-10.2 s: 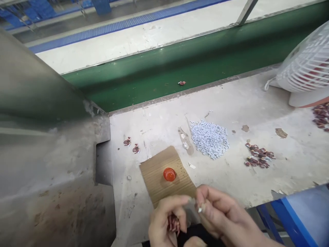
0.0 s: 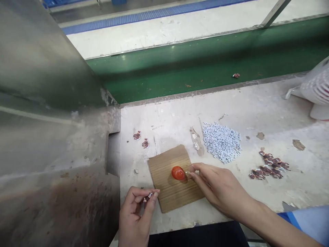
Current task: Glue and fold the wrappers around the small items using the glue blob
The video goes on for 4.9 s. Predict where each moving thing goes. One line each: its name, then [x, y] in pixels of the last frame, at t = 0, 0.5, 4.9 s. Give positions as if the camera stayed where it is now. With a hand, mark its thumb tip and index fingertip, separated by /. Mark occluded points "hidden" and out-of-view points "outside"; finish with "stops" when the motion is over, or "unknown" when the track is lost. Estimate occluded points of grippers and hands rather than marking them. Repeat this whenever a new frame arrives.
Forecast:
small white plastic piece: [188, 174] [190, 166] [199, 179]
left hand: [155, 192]/[150, 197] [141, 193]/[148, 191] unknown
right hand: [193, 174]/[192, 179] [194, 165]/[194, 172] [204, 180]/[203, 186]

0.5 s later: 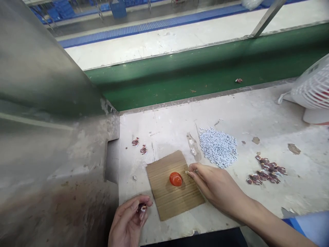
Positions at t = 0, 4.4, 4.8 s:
small white plastic piece: [187, 172] [196, 185] [192, 187]
right hand: [192, 171]/[191, 177] [201, 187]/[200, 192] [199, 189]/[194, 190]

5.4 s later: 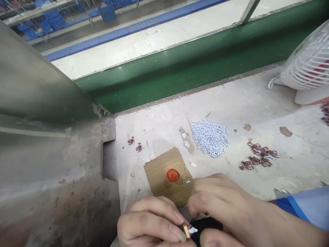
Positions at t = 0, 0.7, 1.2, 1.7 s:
small brown toy figure: [187, 231] outside outside outside
right hand: [209, 242]/[200, 223] outside outside outside

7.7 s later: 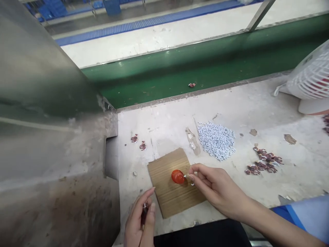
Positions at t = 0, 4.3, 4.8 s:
small white plastic piece: hidden [211, 220] [227, 234]
right hand: [189, 174]/[191, 182] [218, 213]/[207, 224] [241, 229]/[228, 239]

